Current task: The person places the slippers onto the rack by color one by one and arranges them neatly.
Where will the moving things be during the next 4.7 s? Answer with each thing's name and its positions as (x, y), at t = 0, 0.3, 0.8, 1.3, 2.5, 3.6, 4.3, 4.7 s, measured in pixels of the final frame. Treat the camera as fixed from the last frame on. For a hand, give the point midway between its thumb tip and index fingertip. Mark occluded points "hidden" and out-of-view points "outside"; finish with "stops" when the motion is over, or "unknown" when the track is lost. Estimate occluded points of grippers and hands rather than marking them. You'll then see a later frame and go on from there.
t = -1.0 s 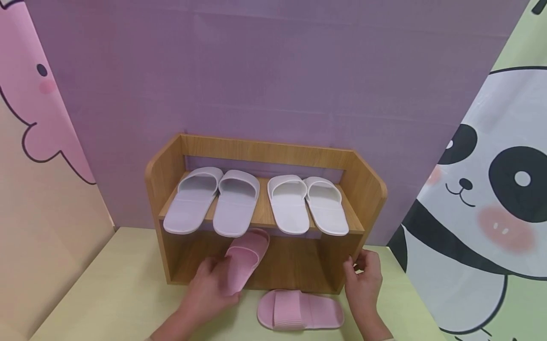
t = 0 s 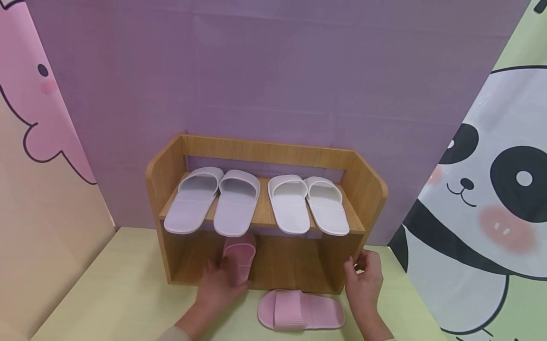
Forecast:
left hand: (251, 267) (251, 265) (252, 264) (252, 265) (196, 266) (180, 245) stops
right hand: (361, 252) (362, 252) (362, 252) (361, 252) (362, 252) (362, 252) (359, 267) (331, 289)

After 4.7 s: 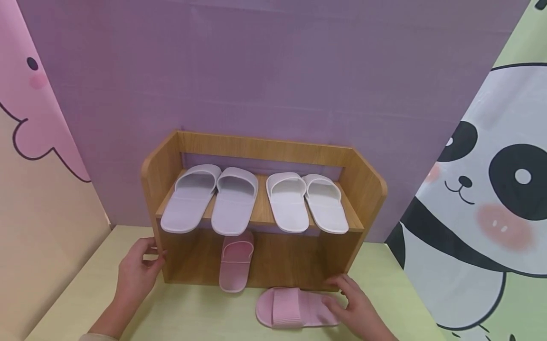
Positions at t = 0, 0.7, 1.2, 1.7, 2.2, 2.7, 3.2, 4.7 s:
pink slipper: (299, 308) (299, 308) (299, 308) (299, 309) (296, 310) (293, 288) (292, 270) (278, 255)
right hand: (330, 286) (322, 302) (322, 305) (322, 309) (320, 310) (320, 297) (318, 283) (295, 266)

